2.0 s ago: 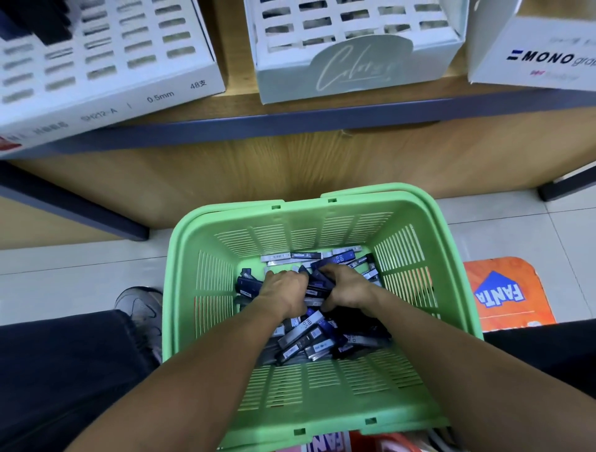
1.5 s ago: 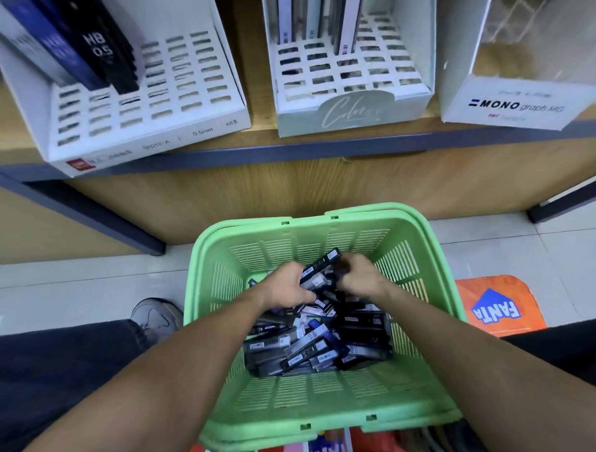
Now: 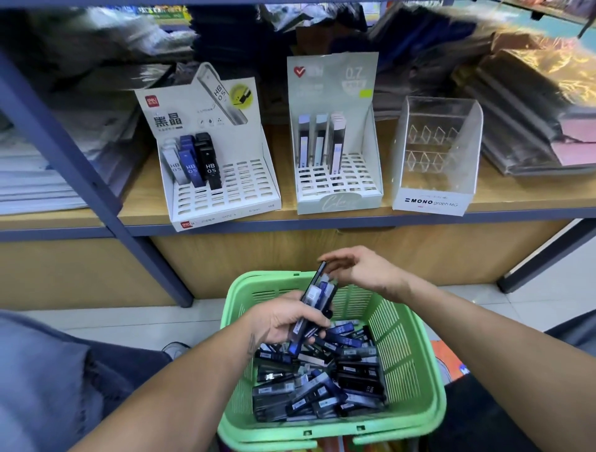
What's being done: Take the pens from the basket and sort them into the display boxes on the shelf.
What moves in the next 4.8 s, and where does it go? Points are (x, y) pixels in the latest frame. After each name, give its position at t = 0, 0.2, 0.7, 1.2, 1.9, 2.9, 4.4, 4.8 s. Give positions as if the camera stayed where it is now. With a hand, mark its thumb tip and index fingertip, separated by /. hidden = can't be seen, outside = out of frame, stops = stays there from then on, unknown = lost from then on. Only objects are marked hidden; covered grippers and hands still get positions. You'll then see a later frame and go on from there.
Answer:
bunch of pencil lead cases: (312, 308) (315, 313) (304, 290) (321, 246) (367, 187) (337, 184) (140, 166) (142, 165)
small black lead case: hidden hidden (316, 298) (349, 241) (413, 169) hidden (384, 163) (384, 163)
black HB lead case: hidden hidden hidden hidden (383, 178) (361, 178) (203, 172) (202, 172)
left hand: (328, 329)/(329, 314) (333, 334)/(330, 319) (325, 294)/(328, 290) (349, 243)/(343, 246) (396, 180)/(388, 181) (364, 177)/(370, 174) (167, 158)/(160, 154) (168, 160)/(167, 154)
right hand: (337, 278)/(319, 263) (319, 273)/(316, 269) (322, 285)/(322, 269) (363, 234)/(361, 219) (417, 161)/(414, 153) (373, 158)/(366, 147) (210, 160)/(204, 157) (209, 155)/(200, 136)

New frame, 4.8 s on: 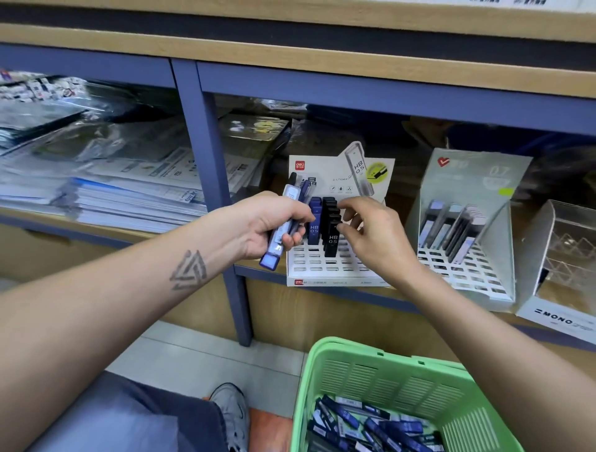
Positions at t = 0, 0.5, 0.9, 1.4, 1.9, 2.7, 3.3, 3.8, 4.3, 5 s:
bunch of pencil lead cases: (284, 224) (293, 227) (305, 229) (304, 229) (275, 223) (251, 221) (254, 225) (262, 230) (269, 231) (266, 225)
translucent grey lead case: hidden hidden (328, 219) (335, 224) (311, 207) (299, 224) (297, 226) hidden hidden (299, 228)
blue HB lead case: hidden hidden hidden (329, 211) (298, 196) (276, 199) (281, 202) (293, 216) (313, 214) (315, 229)
left hand: (308, 224)/(308, 218) (323, 229)/(322, 227) (334, 234)/(341, 231) (332, 229)/(338, 226) (297, 217)/(302, 221) (274, 221)/(270, 219) (279, 222)/(276, 221) (296, 222)/(301, 227) (293, 223)/(300, 225) (287, 222)/(286, 220)
right hand: (340, 223)/(336, 205) (343, 215)/(340, 199) (351, 208)/(344, 203) (359, 206)/(357, 196) (336, 191)/(337, 181) (305, 204)/(305, 204) (309, 209)/(301, 211) (311, 202)/(306, 191) (336, 198)/(336, 188) (318, 217)/(312, 208)

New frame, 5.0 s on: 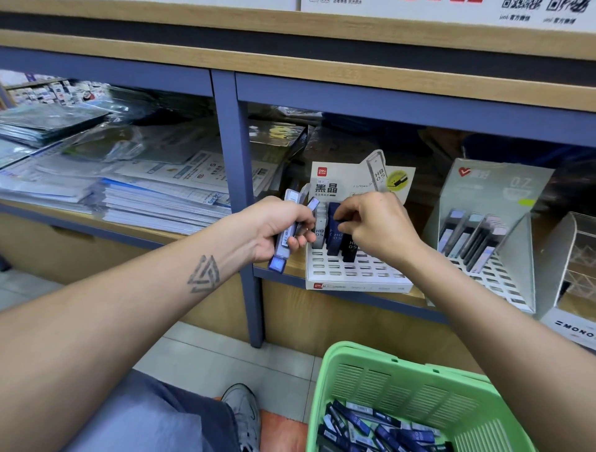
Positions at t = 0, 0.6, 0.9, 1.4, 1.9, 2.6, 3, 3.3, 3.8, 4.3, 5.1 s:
bunch of pencil lead cases: (290, 229) (297, 232) (306, 227) (412, 240) (545, 285) (524, 281) (523, 283) (528, 288) (504, 281) (431, 255) (291, 228)
small black lead case: hidden (325, 206) (348, 218) (468, 230) outside (577, 303) (575, 300) stops
translucent grey lead case: hidden hidden (332, 198) (456, 203) outside (581, 253) (580, 255) (586, 262) (568, 273) (514, 250) (339, 231)
left hand: (310, 227)/(310, 225) (324, 233)/(327, 228) (337, 226)/(342, 227) (443, 252)/(442, 238) (589, 293)/(581, 289) (564, 287)/(555, 281) (563, 290)/(555, 283) (570, 302)/(567, 298) (546, 291)/(548, 294) (468, 255)/(458, 260) (315, 208)/(316, 217)
right hand: (340, 223)/(334, 214) (335, 202)/(329, 197) (366, 207)/(364, 199) (485, 237)/(486, 218) outside (588, 297)/(582, 288) outside/(587, 281) outside/(592, 270) (567, 264)/(564, 246) (505, 233)/(507, 221) (345, 216)/(344, 206)

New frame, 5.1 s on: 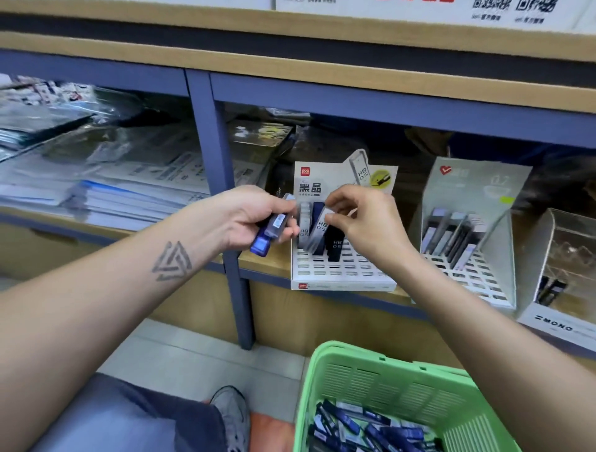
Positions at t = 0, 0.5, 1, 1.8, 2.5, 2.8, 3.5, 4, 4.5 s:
bunch of pencil lead cases: (272, 228) (270, 231) (275, 230) (275, 228) (261, 247) (264, 238) (267, 232) (286, 231) hidden
translucent grey lead case: (319, 230) (302, 235) (300, 238) (300, 241) hidden hidden hidden hidden hidden
translucent grey lead case: hidden hidden (282, 216) (301, 214) (302, 240) (301, 240) (299, 241) (303, 239) (303, 239)
black HB lead case: hidden hidden hidden (292, 196) (272, 237) (276, 225) (280, 218) (321, 209) (351, 237)
blue HB lead case: hidden hidden hidden (260, 254) (246, 262) (246, 258) (248, 255) (263, 250) (315, 263)
left hand: (296, 208)/(296, 217) (288, 210)/(288, 218) (291, 211)/(296, 223) (307, 207)/(307, 225) (289, 221)/(288, 238) (287, 225)/(287, 233) (291, 218)/(298, 225) (319, 205)/(317, 232) (312, 270)/(308, 276)
right hand: (326, 215)/(325, 205) (309, 223)/(310, 217) (312, 214)/(306, 214) (324, 205)/(318, 191) (307, 225)/(308, 223) (307, 223)/(309, 223) (309, 227)/(299, 227) (340, 208)/(336, 195) (356, 220)/(356, 215)

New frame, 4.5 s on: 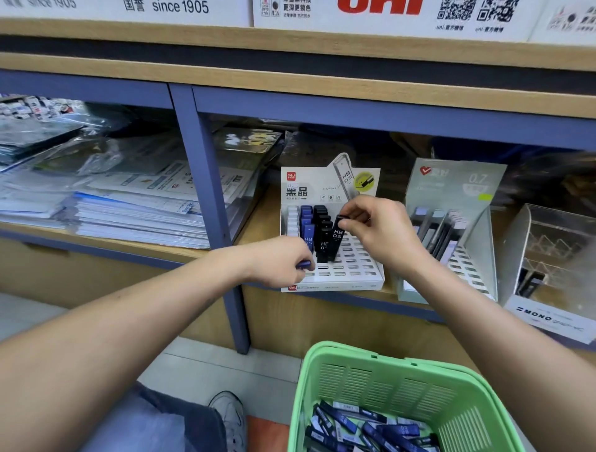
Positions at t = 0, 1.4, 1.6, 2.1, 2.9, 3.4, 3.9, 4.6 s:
black HB lead case: (336, 238) (322, 259) stops
blue HB lead case: (304, 265) (296, 256) (300, 255) (307, 269) (309, 244) (308, 245) (300, 248) (300, 248)
left hand: (301, 271)/(297, 277) (293, 272)/(292, 275) (284, 276)/(291, 274) (298, 255)/(292, 255) (270, 299)/(272, 288) (272, 295)/(274, 286) (334, 333)/(336, 333) outside
right hand: (341, 222)/(341, 216) (323, 241)/(319, 230) (322, 241)/(317, 231) (295, 272)/(297, 245) (312, 232)/(307, 224) (310, 226)/(306, 226) (384, 321)/(377, 320) outside

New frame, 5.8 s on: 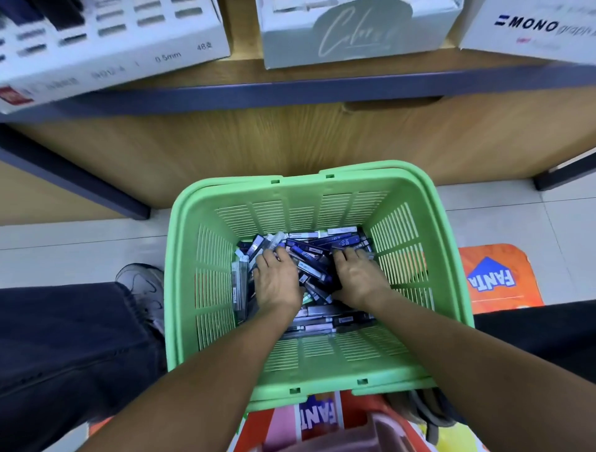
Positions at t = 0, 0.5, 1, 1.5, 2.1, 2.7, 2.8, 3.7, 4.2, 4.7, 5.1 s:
bunch of mostly grey lead cases: hidden hidden (292, 273) (288, 293) (290, 253) (289, 270) (287, 267) (285, 260) (262, 225) outside outside
blue HB lead case: hidden hidden hidden hidden hidden (286, 250) (283, 249) (302, 262) (304, 217) outside outside
left hand: (294, 290)/(278, 257) (300, 293)/(272, 285) (289, 267)/(277, 271) (303, 260)/(285, 266) (313, 252)/(303, 237) (299, 248)/(286, 247) (296, 247)/(285, 248) (314, 252)/(295, 245) (290, 241)/(294, 232) (73, 27)/outside outside
right hand: (334, 296)/(337, 251) (307, 292)/(323, 262) (293, 289)/(296, 279) (295, 306)/(289, 277) (312, 282)/(305, 249) (318, 308)/(302, 295) (317, 307)/(303, 299) (303, 242)/(300, 233) (313, 191)/(311, 177) outside unknown

